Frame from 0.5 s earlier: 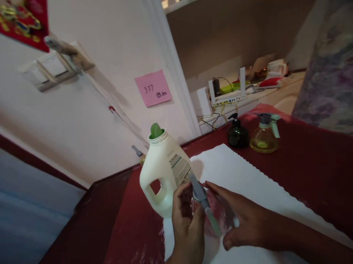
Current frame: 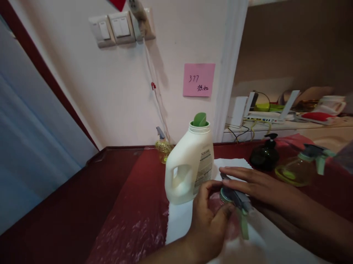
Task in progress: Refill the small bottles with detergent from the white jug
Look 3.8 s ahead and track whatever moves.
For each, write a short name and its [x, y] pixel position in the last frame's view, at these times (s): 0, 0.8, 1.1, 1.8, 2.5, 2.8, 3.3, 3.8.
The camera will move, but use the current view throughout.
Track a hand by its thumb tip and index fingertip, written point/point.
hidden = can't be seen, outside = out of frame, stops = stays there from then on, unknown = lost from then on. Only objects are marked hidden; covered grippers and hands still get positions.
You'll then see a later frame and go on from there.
pink translucent bottle: [234, 222] [222, 212] [229, 222] [230, 222] [228, 224] [228, 222] stops
gray and mint spray head: [237, 198] [224, 191] [227, 190] stops
left hand: [232, 203]/[223, 186] [256, 222]/[222, 194] [240, 208]/[229, 196] [248, 213]/[233, 195] [254, 219]/[225, 193] [238, 202]/[233, 196] [243, 206]/[234, 197] [239, 203]/[234, 197]
right hand: [246, 199]/[222, 184] [229, 194]/[223, 191] [232, 194]/[225, 191] [233, 193]/[226, 190] [234, 193]/[226, 189] stops

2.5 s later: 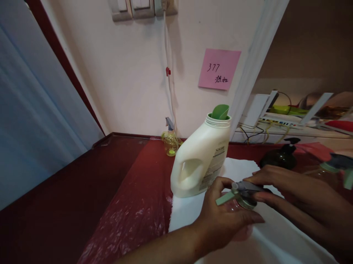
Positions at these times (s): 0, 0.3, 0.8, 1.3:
left hand: [277, 227]/[238, 193] [257, 205]/[248, 197] [263, 210]/[249, 199] [257, 206]/[249, 199]

